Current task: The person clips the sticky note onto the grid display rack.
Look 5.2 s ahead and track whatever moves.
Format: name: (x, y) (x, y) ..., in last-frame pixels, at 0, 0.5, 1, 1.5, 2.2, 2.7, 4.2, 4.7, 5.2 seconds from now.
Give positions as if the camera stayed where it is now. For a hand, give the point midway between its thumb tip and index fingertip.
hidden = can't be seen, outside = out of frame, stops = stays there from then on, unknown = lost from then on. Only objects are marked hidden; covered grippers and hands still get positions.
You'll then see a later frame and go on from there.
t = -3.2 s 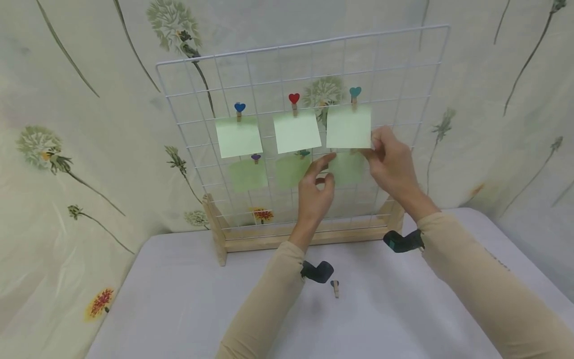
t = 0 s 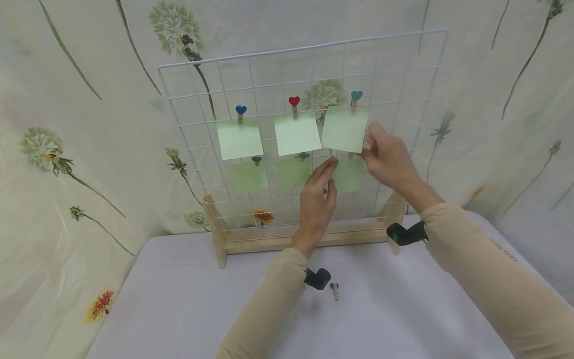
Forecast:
left hand: (344, 169) (345, 169) (347, 173) (345, 181) (338, 187) (328, 196) (311, 232) (303, 254) (298, 275)
right hand: (374, 147) (373, 147) (374, 149) (369, 152) (369, 160) (372, 170) (349, 233) (347, 260) (346, 273)

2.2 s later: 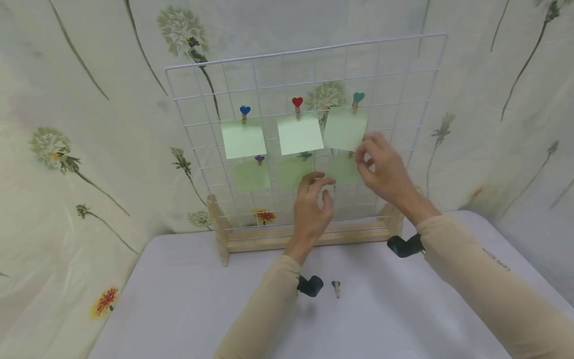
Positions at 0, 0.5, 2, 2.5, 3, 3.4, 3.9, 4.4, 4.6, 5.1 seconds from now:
wooden clothespin with dark heart: (336, 288) (336, 288) (336, 288) (336, 288) (336, 288) (336, 288) (336, 288) (336, 286) (336, 286) (344, 279)
left hand: (340, 187) (330, 195) (313, 231) (305, 253) (300, 274) (299, 279) (297, 287) (295, 289) (293, 291) (288, 284)
right hand: (370, 160) (373, 170) (351, 232) (348, 259) (347, 272) (348, 275) (344, 276) (342, 281) (342, 282) (350, 274)

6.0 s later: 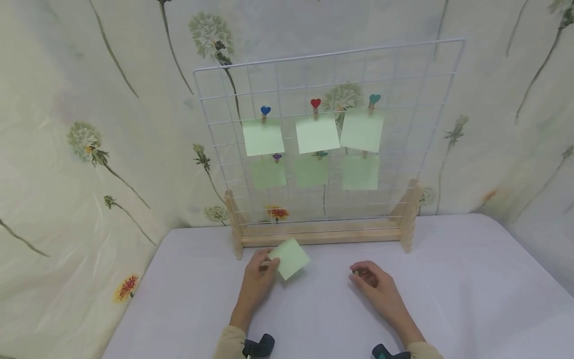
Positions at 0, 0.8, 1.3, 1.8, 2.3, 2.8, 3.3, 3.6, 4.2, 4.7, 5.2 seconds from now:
light green sticky note: (290, 258) (289, 249) (289, 238) (292, 231) (292, 227) (292, 224) stops
wooden clothespin with dark heart: (355, 273) (359, 271) (358, 273) (357, 271) (357, 271) (354, 273) (354, 271) (352, 273) (351, 265) (343, 247) (335, 233)
left hand: (289, 259) (287, 243) (289, 234) (292, 226) (292, 222) (293, 220) stops
right hand: (360, 267) (363, 266) (363, 270) (363, 266) (365, 264) (364, 268) (366, 267) (365, 267) (367, 262) (363, 247) (351, 236)

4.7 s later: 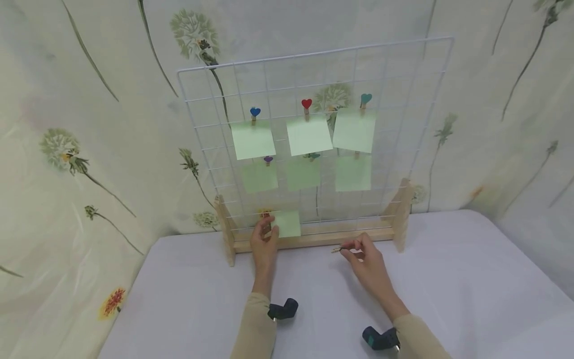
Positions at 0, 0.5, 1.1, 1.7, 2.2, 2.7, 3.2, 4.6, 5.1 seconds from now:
wooden clothespin with dark heart: (338, 249) (329, 235) (319, 230) (311, 224) (305, 221) (303, 217) (298, 213) (294, 207) (293, 209)
right hand: (357, 248) (345, 237) (338, 231) (323, 221) (317, 218) (315, 213) (308, 209) (303, 205) (303, 205)

